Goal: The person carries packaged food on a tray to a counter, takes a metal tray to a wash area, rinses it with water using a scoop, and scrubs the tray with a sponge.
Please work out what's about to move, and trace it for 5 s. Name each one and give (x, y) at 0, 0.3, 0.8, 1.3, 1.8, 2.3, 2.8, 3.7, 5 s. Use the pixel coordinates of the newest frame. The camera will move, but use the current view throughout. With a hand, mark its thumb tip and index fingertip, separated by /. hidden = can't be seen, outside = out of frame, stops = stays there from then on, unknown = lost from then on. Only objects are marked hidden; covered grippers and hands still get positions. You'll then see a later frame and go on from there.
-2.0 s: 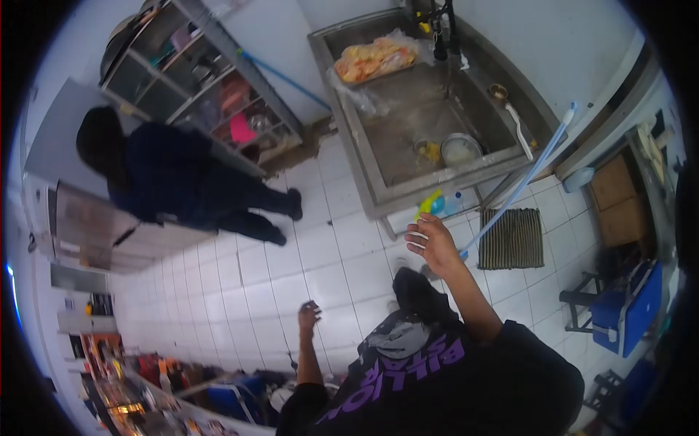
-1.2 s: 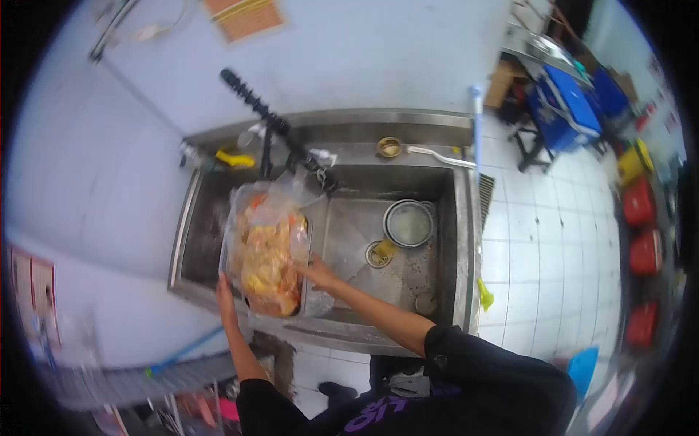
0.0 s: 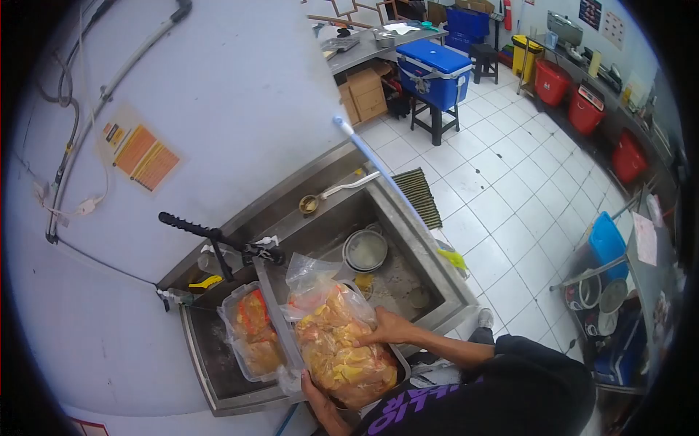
metal tray with bagged chicken: (342, 347) (430, 302) (530, 200) (486, 111) (429, 68) (376, 57) (345, 51) (350, 64) (351, 65)
square lidded steel container: (384, 39) (384, 39) (384, 39) (384, 39) (384, 39) (384, 39) (384, 39) (384, 39) (435, 38)
left hand: (301, 371)/(309, 364) (388, 347)/(393, 336) (505, 208)/(506, 208) (463, 109)/(466, 113) (411, 69)/(415, 74) (362, 64)/(366, 68) (331, 57)/(335, 59) (340, 68)/(343, 68) (341, 66)/(344, 70)
right hand: (357, 346)/(372, 315) (470, 299)/(462, 267) (553, 186)/(547, 182) (501, 98)/(501, 98) (439, 56)/(438, 61) (381, 45)/(381, 52) (351, 42)/(351, 47) (378, 37)/(381, 43) (441, 41)/(442, 41)

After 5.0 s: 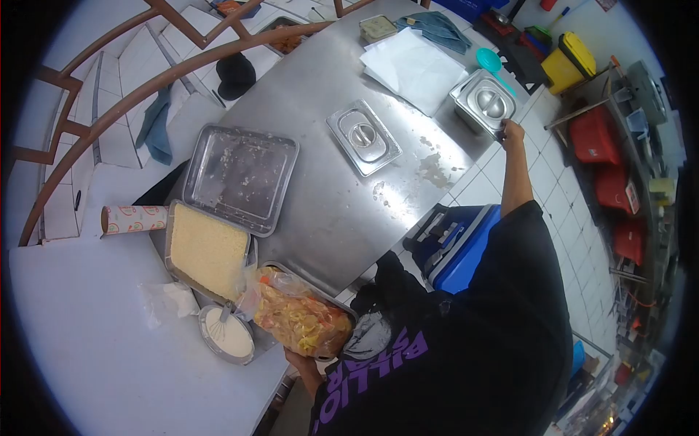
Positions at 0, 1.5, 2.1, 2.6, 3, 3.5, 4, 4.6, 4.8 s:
metal tray with bagged chicken: (300, 314) (272, 312) (276, 322) (277, 333) (270, 348) (281, 417) outside stops
empty metal tray: (241, 178) (231, 177) (306, 181) (314, 188) (298, 219) (240, 403) outside outside outside
left hand: (285, 340)/(291, 328) (286, 344)/(289, 334) (287, 343)/(290, 333) (285, 342)/(287, 335) (294, 336)/(296, 329) (294, 377)/(298, 356) outside outside outside
right hand: (498, 122)/(500, 124) (290, 140)/(297, 116) (389, 177)/(393, 161) (384, 171)/(389, 161) (411, 173)/(427, 150) (313, 340)/(309, 309) (287, 430)/(282, 428) stops

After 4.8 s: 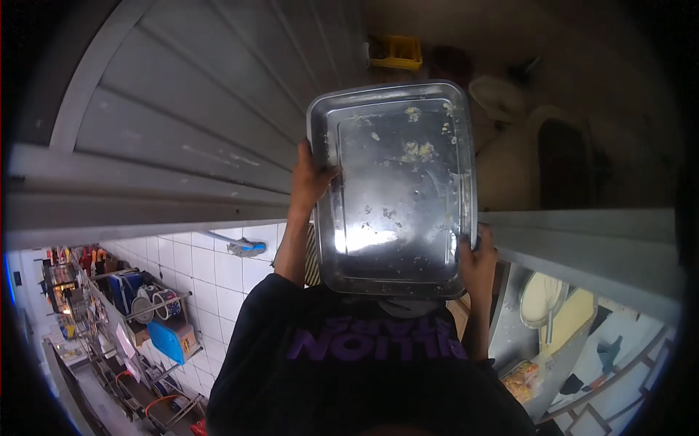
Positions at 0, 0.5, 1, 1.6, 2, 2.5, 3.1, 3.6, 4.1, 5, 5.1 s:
empty metal tray: (393, 187) (390, 171) (449, 112) (480, 81) (475, 90) (473, 90) (458, 128) (478, 154) (477, 158) (466, 135) (467, 133)
red plastic water scoop: hidden (597, 187) (597, 187) (597, 187) (598, 206) (597, 195) (595, 145) (498, 155) (503, 157) (529, 187) (537, 185)
left hand: (340, 167)/(316, 140) (322, 166)/(327, 147) (416, 35)/(428, 53) (441, 67)/(426, 62) (449, 91)/(440, 77) (449, 88)/(435, 78) (437, 121)/(427, 110) (461, 151)/(451, 142) (462, 152)/(452, 144) (444, 134)/(437, 120) (447, 131)/(437, 119)
right hand: (467, 241)/(472, 231) (443, 216)/(451, 211) (460, 203)/(453, 197) (580, 186)/(581, 186) (583, 192)/(583, 194) (600, 196)/(598, 202) (602, 164)/(599, 181) (482, 189)/(492, 174) (482, 181)/(493, 177) (517, 222)/(525, 210) (531, 223)/(534, 213)

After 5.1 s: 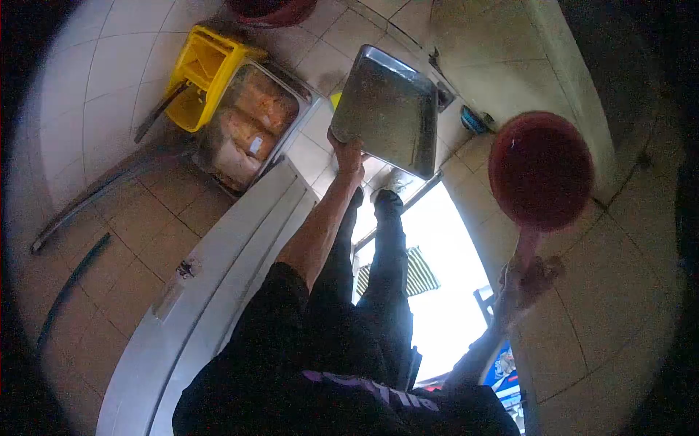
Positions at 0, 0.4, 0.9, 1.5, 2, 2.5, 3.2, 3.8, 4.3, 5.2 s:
empty metal tray: (386, 111) (392, 93) (412, 114) (397, 138) (402, 148) (397, 146) (400, 136) (396, 118) stops
red plastic water scoop: (541, 172) (451, 137) (509, 100) hidden hidden hidden (436, 137) (519, 106) (624, 77) (624, 77)
left hand: (364, 138)/(338, 124) (370, 127)/(352, 120) (379, 135)/(361, 125) (369, 155)/(350, 145) (376, 165)/(375, 161) (375, 165)/(363, 157) (374, 159)/(370, 155) (341, 159)/(340, 155) (254, 260)/(257, 251) (299, 423)/(299, 410)
right hand: (544, 261)/(544, 259) (461, 222)/(466, 215) (472, 214)/(484, 217) (488, 254)/(498, 252) (481, 257)/(490, 254) (472, 244)/(483, 238) (428, 188)/(432, 178) (470, 222)/(473, 217) (478, 300)/(488, 278) outside

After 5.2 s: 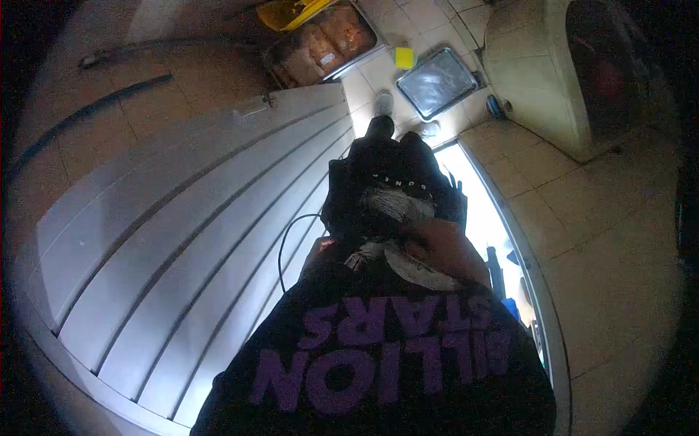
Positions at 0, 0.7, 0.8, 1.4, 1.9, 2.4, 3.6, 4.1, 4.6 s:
left hand: (332, 251)/(333, 239) (317, 242)/(322, 237) (313, 218)/(315, 213) (362, 171)/(355, 168) (365, 107)/(360, 111) (357, 28)/(345, 30) (350, 23)/(348, 26) (347, 23)/(345, 24) (344, 14)/(338, 13)
right hand: (407, 247)/(406, 232) (448, 211)/(448, 191) (444, 200)/(446, 180) (412, 176)/(419, 173) (435, 186)/(434, 185) (453, 90)/(461, 86) (438, 96)/(442, 90) stops

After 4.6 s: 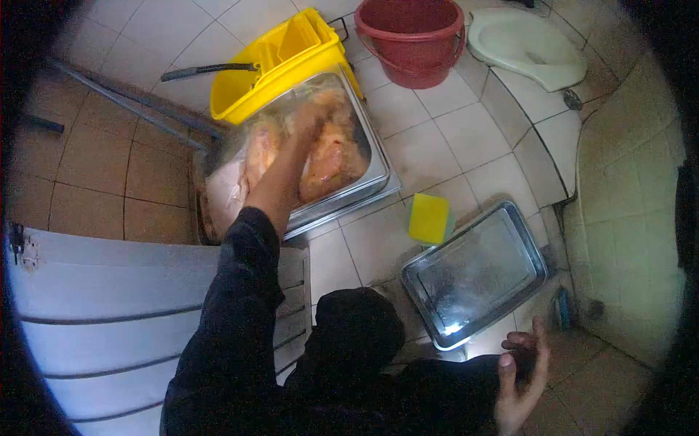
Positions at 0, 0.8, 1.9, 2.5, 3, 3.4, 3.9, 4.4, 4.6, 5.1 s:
sealed plastic bag of chicken: (331, 150) (333, 148) (322, 135) (288, 139) (329, 128) (340, 134) (340, 134) (342, 129) (336, 139) (332, 141)
left hand: (328, 108)/(322, 108) (337, 102)/(310, 98) (289, 88)/(293, 90) (229, 113)/(237, 117) (289, 81)/(291, 88) (315, 113)/(333, 114) (321, 112)/(344, 118) (315, 109)/(335, 114) (320, 113)/(329, 122) (332, 123)/(314, 108)

